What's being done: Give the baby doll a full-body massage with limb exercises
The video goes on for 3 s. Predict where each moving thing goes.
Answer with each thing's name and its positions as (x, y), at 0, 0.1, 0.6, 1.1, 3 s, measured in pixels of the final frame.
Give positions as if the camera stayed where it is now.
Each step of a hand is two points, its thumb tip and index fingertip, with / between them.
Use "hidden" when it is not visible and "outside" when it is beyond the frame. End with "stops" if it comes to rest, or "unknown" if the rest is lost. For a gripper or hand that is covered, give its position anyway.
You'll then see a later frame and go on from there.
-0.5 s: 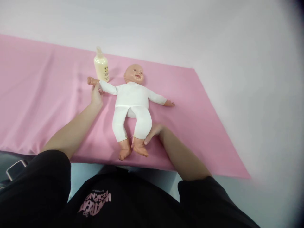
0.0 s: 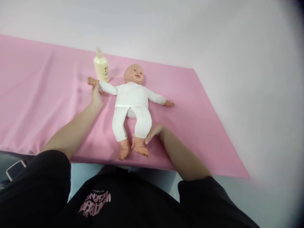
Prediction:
left hand: (98, 84)/(100, 83) (97, 83)/(99, 82) (125, 104)/(126, 95) (127, 104)/(126, 96) (124, 99)/(121, 91)
right hand: (143, 142)/(138, 140) (150, 147)/(141, 145) (161, 110)/(149, 121) (147, 102)/(142, 113) (156, 115)/(146, 124)

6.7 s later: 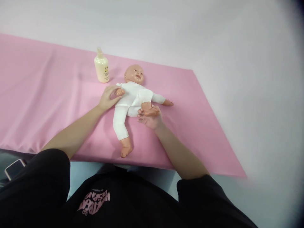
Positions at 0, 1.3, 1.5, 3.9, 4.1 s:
left hand: (122, 96)/(121, 89) (109, 85)/(103, 78) (119, 94)/(115, 86) unknown
right hand: (149, 103)/(143, 109) (159, 129)/(145, 134) (160, 114)/(147, 121) (154, 103)/(149, 103) (163, 98)/(157, 97)

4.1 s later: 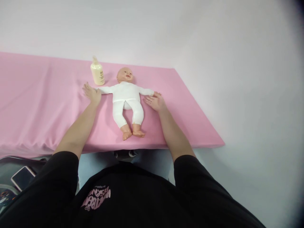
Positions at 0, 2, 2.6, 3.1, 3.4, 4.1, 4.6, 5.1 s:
right hand: (153, 93)/(148, 94) (152, 89)/(152, 89) (151, 89)/(155, 84) (146, 90)/(152, 82) (139, 96)/(141, 91) (151, 90)/(154, 87) (152, 90)/(156, 87) (136, 99)/(135, 94)

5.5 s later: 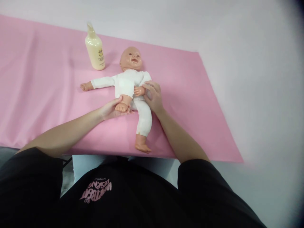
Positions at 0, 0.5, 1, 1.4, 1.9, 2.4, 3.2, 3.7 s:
left hand: (123, 94)/(129, 105) (125, 98)/(129, 110) (116, 132)/(122, 126) (112, 141)/(122, 135) (108, 102)/(116, 115) (120, 87)/(123, 105) (123, 100)/(127, 111) (112, 142)/(125, 141)
right hand: (143, 93)/(141, 86) (142, 93)/(143, 85) (166, 81)/(166, 79) (168, 81)/(164, 81) (158, 84)/(163, 77) (142, 92)/(142, 84) (143, 91)/(145, 82) (169, 82)/(168, 81)

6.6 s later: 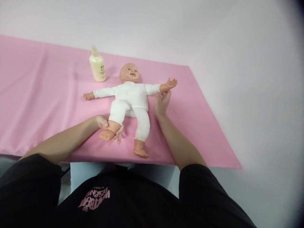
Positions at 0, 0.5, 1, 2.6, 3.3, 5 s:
left hand: (106, 127)/(114, 135) (120, 102)/(123, 115) (120, 103)/(124, 116) (115, 108)/(114, 118) (120, 100)/(124, 114) (104, 141)/(115, 138)
right hand: (156, 91)/(162, 87) (140, 100)/(140, 95) (141, 100)/(139, 94) (160, 91)/(165, 87) (140, 101)/(139, 95) (162, 93)/(164, 90)

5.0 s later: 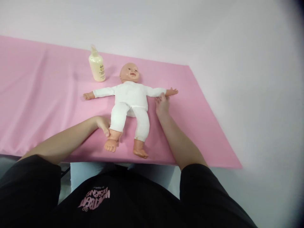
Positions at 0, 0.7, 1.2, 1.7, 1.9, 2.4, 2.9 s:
left hand: (104, 141)/(114, 138) (119, 99)/(122, 114) (121, 103)/(124, 115) unknown
right hand: (162, 92)/(164, 90) (141, 100)/(142, 93) (139, 100)/(140, 95) (148, 94)/(153, 88) (159, 91)/(163, 88) (163, 92)/(163, 91) (163, 92)/(163, 91)

